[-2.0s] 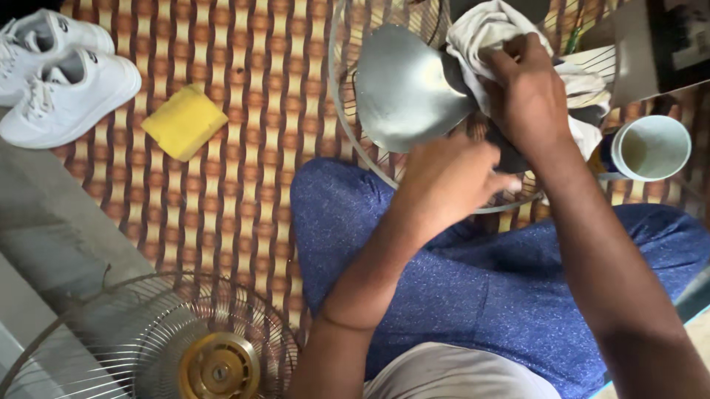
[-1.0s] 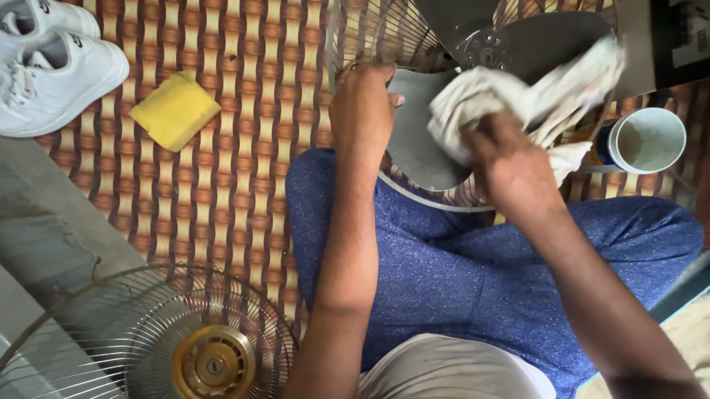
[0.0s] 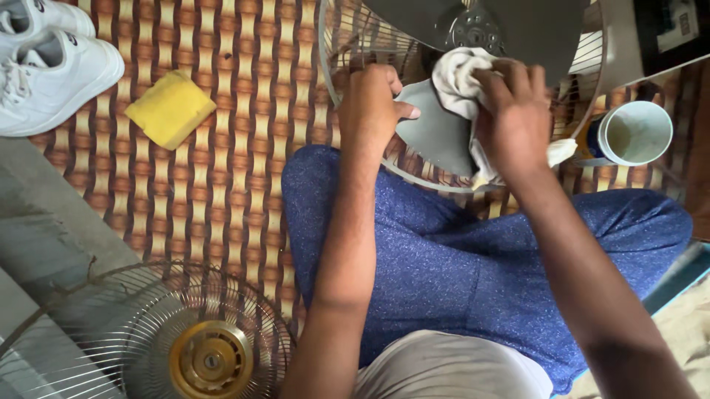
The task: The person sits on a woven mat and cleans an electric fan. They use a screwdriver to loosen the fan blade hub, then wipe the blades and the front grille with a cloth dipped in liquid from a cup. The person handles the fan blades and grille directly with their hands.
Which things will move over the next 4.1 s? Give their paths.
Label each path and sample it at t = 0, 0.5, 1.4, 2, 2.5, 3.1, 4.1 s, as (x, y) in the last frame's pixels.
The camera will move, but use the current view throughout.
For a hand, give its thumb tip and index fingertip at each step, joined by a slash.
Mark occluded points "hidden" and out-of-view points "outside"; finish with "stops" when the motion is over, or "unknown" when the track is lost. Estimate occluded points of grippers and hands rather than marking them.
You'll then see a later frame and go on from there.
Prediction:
white cleaning cloth: (468, 89) (441, 134) (488, 144) (461, 176) (474, 100) (468, 109) (466, 134)
grey three-blade fan rotor: (472, 35) (479, 53) (471, 46) (474, 43) (475, 45) (472, 46) (474, 38)
left hand: (411, 112)/(396, 91) (403, 106)/(404, 106) (396, 97)/(398, 91) (392, 93)/(395, 88) (392, 93)/(395, 88) (390, 90)/(392, 85) (386, 91)/(391, 85)
right hand: (485, 116)/(472, 81) (458, 157)/(441, 125) (507, 165)/(488, 135) (478, 210)/(450, 186) (484, 121)/(471, 99) (482, 129)/(469, 100) (480, 159)/(461, 128)

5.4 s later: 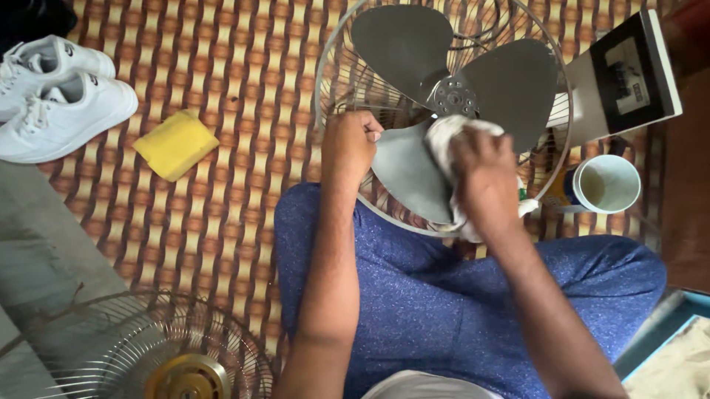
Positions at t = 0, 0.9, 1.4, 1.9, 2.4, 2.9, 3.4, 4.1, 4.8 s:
white cleaning cloth: (455, 144) (455, 159) (461, 149) (493, 129) (473, 158) (586, 215) (584, 240) (566, 250) outside
grey three-blade fan rotor: (451, 99) (455, 98) (453, 94) (454, 101) (450, 93) (424, 78) stops
left hand: (378, 131)/(380, 130) (381, 133)/(383, 129) (379, 133)/(382, 128) (381, 134)/(384, 130) (378, 129)/(382, 125) (495, 183)/(480, 124) (573, 245)/(583, 211) (583, 284)/(610, 263) (575, 296)/(589, 290)
right hand: (459, 177)/(442, 149) (454, 204)/(419, 169) (456, 188)/(432, 165) (479, 97)/(473, 69) (480, 188)/(469, 162) (676, 225)/(698, 208) outside (601, 308)/(625, 241) outside

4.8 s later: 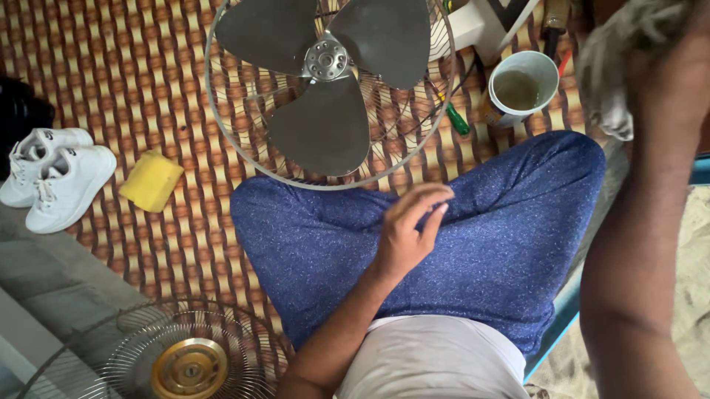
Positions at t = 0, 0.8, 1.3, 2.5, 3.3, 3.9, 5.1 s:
white cleaning cloth: (616, 67) (553, 77) stops
wire front grille with orange center: (189, 369) (189, 369) (189, 369) (149, 343) (151, 300) (89, 273) (270, 52)
left hand: (445, 206)/(449, 195) (379, 161)/(372, 149) (364, 140)/(354, 120) outside outside unknown
right hand: (627, 59)/(669, 19) (474, 66)/(459, 71) (435, 52)/(422, 54) (277, 175)/(280, 153) (169, 386)/(145, 391) (208, 229)/(194, 193) (458, 42)/outside

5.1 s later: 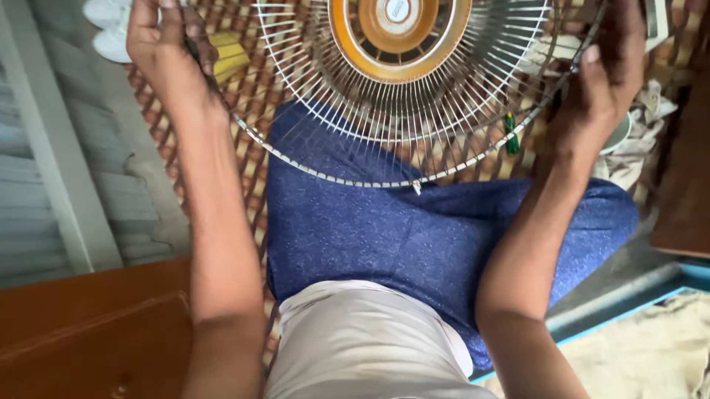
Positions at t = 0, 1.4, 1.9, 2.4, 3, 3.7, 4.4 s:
wire front grille with orange center: (397, 22) (406, 20) (435, 17) (466, 14) outside outside (418, 39)
left hand: outside/(176, 2) outside unknown
right hand: (585, 54)/outside (538, 64)/(506, 34) (521, 84)/(495, 55) (515, 87)/(487, 56) (549, 93)/(501, 105) (551, 65)/(527, 61) (632, 147)/(650, 142)

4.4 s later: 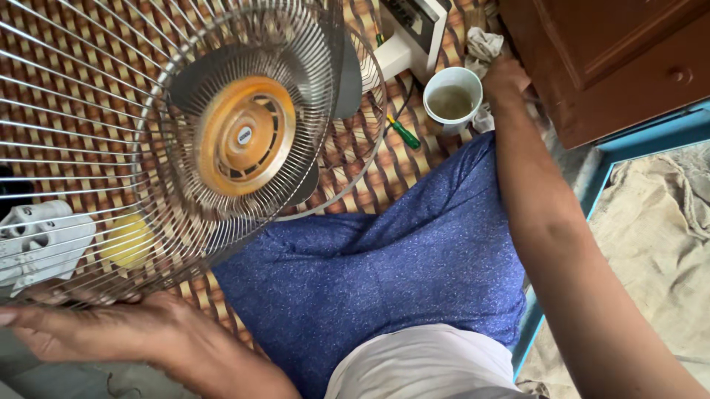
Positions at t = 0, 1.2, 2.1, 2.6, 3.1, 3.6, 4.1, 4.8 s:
white cleaning cloth: (484, 61) (272, 179) (281, 153) (286, 231) (327, 216) (371, 198) (508, 98) (486, 142)
wire front grille with orange center: (244, 135) (260, 117) (253, 128) (226, 130) (229, 104) (243, 85) (264, 96) (279, 129)
left hand: (1, 324)/(18, 269) (43, 281)/(101, 272) (39, 273)/(101, 264) (23, 272)/(86, 263) (18, 266)/(83, 254) (26, 264)/(88, 251) (61, 250)/(117, 243) (66, 241)/(119, 242)
right hand: (492, 77)/(502, 64) (263, 215)/(254, 170) (305, 147)/(287, 123) (303, 215)/(303, 183) (340, 213)/(340, 191) (402, 178)/(411, 152) (526, 50)/(530, 36) (435, 41)/(420, 53)

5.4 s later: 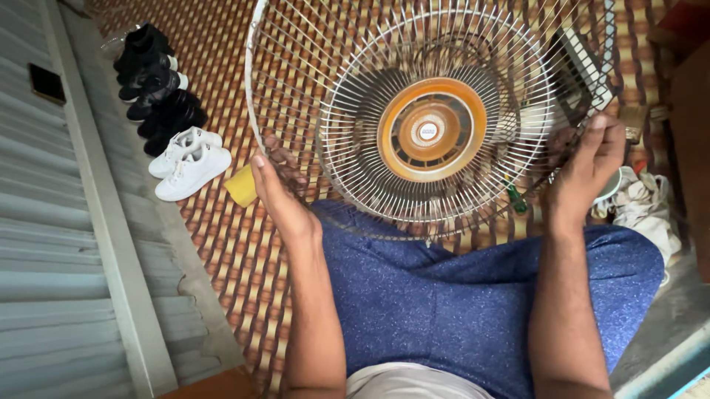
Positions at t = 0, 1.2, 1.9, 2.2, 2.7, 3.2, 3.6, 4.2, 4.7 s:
wire front grille with orange center: (429, 130) (459, 94) (442, 85) (458, 100) (464, 115) (467, 134) (460, 137) (431, 131) (400, 146)
left hand: (256, 158)/(272, 138) (265, 151)/(257, 116) (262, 133)/(261, 102) (310, 167)/(290, 133) (331, 180)/(313, 146) (338, 193)/(316, 155) (338, 195)/(318, 158) (285, 157)/(293, 153) (150, 97)/(185, 136)
right hand: (601, 118)/(582, 129) (591, 102)/(563, 76) (584, 113)/(566, 101) (606, 123)/(587, 117) (630, 118)/(617, 129) (633, 131)/(620, 144) (630, 120)/(613, 135) (588, 141)/(573, 148) (500, 170)/(502, 154)

